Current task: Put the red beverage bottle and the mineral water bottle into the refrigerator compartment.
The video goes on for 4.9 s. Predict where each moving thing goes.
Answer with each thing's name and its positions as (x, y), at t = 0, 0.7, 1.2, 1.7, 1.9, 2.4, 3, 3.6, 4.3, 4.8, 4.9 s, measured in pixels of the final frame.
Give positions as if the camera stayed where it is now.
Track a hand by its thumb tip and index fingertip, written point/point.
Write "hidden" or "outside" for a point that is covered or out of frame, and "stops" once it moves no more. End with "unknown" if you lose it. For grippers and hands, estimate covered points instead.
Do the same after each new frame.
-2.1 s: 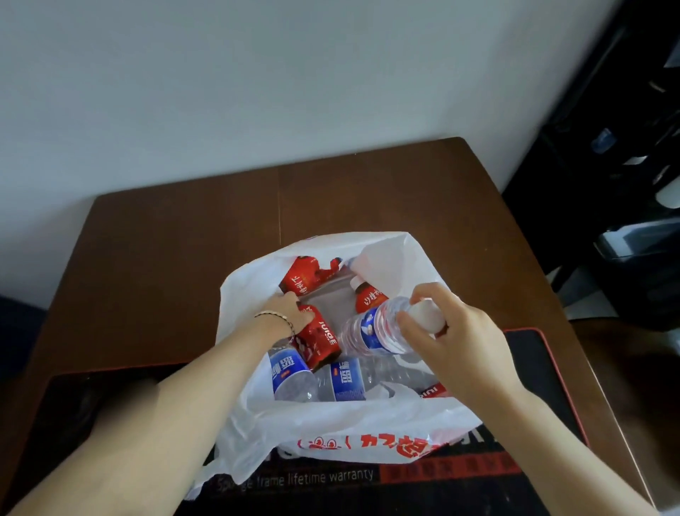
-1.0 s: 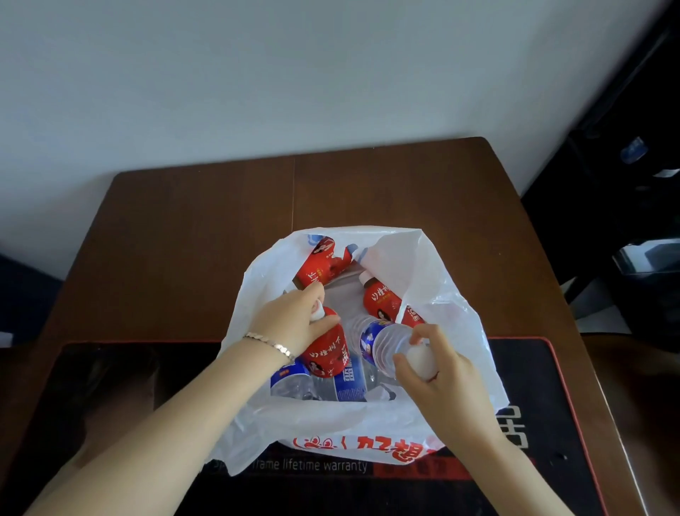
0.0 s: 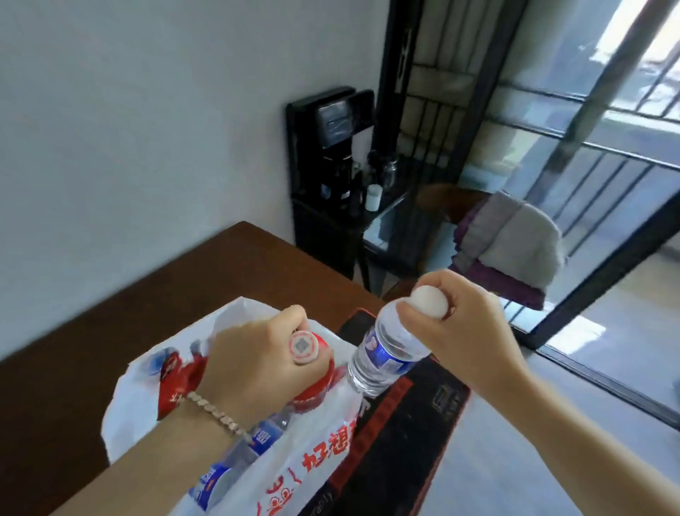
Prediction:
red juice bottle: (312, 375) outside hidden hidden hidden hidden hidden hidden hidden hidden hidden
left hand: (340, 353)/(305, 349) outside unknown

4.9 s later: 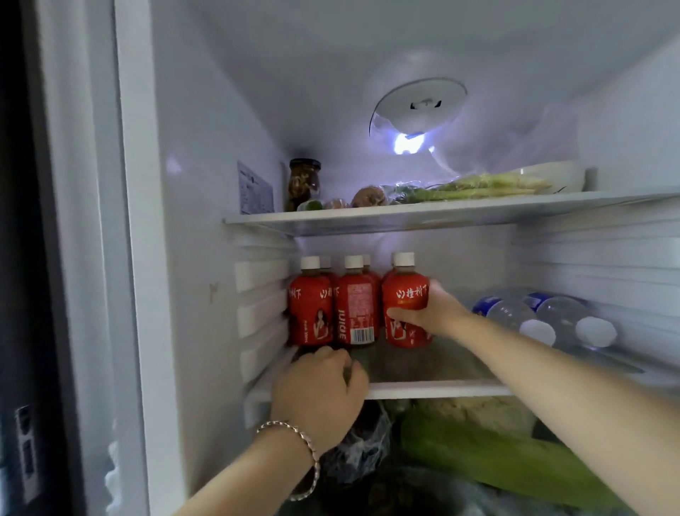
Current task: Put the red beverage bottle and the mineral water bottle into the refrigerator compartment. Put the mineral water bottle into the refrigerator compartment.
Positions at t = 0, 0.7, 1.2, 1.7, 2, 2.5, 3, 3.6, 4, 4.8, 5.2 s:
left hand: (361, 354)/(357, 370) (359, 360)/(357, 367) (365, 356)/(355, 372) outside unknown
right hand: (378, 312)/(406, 280) (383, 331)/(389, 300) (404, 346)/(402, 306) outside unknown

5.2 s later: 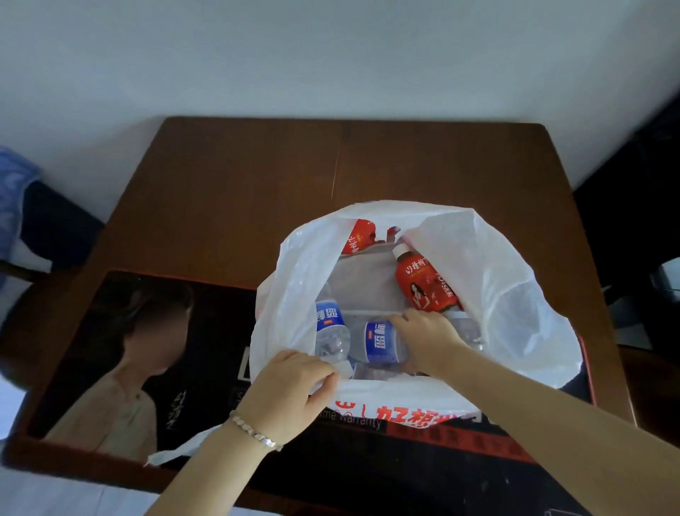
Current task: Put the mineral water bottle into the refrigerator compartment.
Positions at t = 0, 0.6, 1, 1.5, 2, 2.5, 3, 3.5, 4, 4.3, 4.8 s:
clear water bottle with blue label: (398, 340) (467, 302) (477, 340) (479, 339) (503, 336) (482, 327) (447, 326) hidden hidden hidden hidden
clear water bottle with blue label: (329, 325) (329, 325) (329, 325) (349, 303) (374, 293) (392, 326) (368, 317) outside hidden hidden hidden
left hand: (339, 370)/(328, 387) (345, 371)/(329, 388) (346, 376)/(321, 398) (387, 354)/(399, 336) (399, 312)/(396, 286) (406, 292)/(391, 272) (403, 295)/(357, 285) outside unknown
right hand: (389, 361)/(385, 311) (415, 316)/(461, 276) (433, 349)/(484, 310) (464, 318)/(488, 299) (505, 319)/(527, 297) (459, 299)/(496, 283) (467, 296)/(483, 312) unknown

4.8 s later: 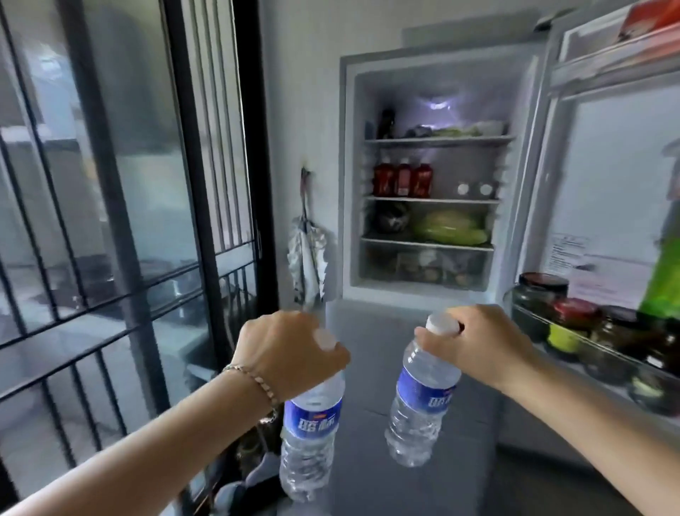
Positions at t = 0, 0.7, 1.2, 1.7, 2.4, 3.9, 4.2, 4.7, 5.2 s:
clear water bottle with blue label: (423, 394) (453, 200) (443, 173) (437, 185) (442, 186) stops
clear water bottle with blue label: (311, 423) (404, 213) (390, 193) (387, 186) (407, 170) (463, 168) (463, 169) (458, 166) (468, 170)
left hand: (347, 334)/(308, 348) (404, 186)/(391, 193) (399, 173)/(385, 179) (399, 174)/(385, 181) (420, 159)/(403, 162) (428, 190)/(428, 200) (431, 190)/(431, 196) (430, 190)/(430, 198) (393, 227)/(394, 223)
right hand: (413, 325)/(460, 344) (454, 162)/(470, 174) (440, 158)/(457, 168) (427, 186)/(434, 176) (398, 189)/(402, 166) (467, 173)/(472, 164) (465, 173)/(471, 162) (464, 172)/(467, 163) (413, 238)/(412, 239)

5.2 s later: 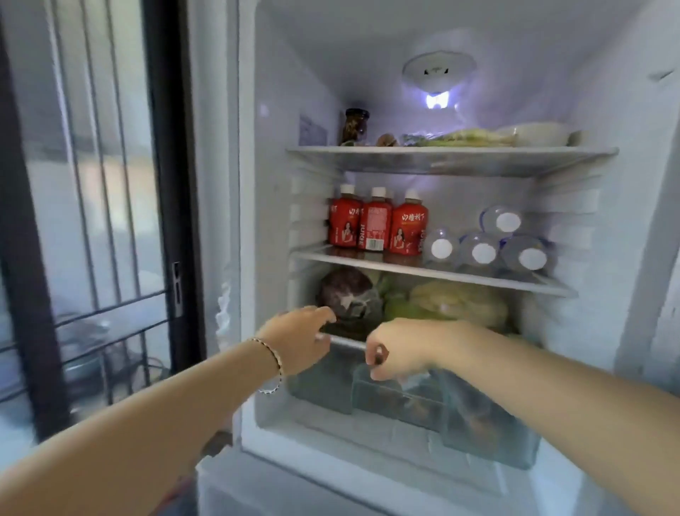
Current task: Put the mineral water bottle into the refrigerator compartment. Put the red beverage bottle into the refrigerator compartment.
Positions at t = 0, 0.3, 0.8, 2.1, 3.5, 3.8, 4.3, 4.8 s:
left hand: (328, 332)/(335, 320) outside unknown
right hand: (366, 372)/(366, 364) outside unknown

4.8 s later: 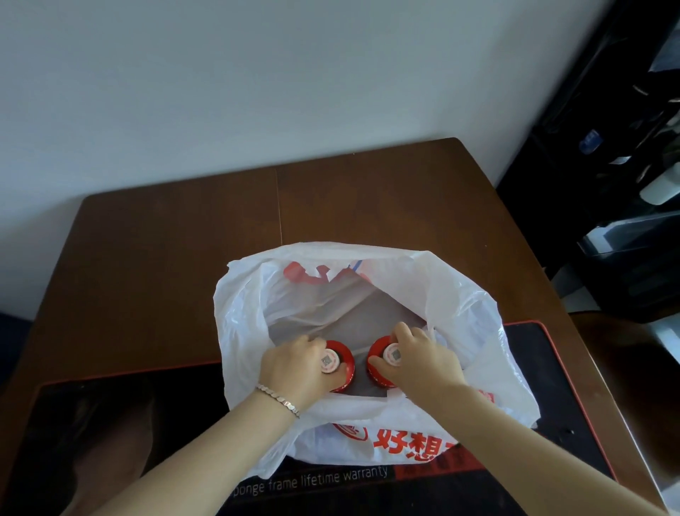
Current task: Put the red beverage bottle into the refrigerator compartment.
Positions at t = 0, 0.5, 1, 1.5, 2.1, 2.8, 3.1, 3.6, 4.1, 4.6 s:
red juice bottle: (337, 365) (354, 341) outside hidden hidden hidden hidden hidden hidden hidden
left hand: (350, 356)/(321, 349) (369, 345)/(332, 342) outside unknown
right hand: (370, 344)/(392, 323) (394, 351)/(423, 334) unknown

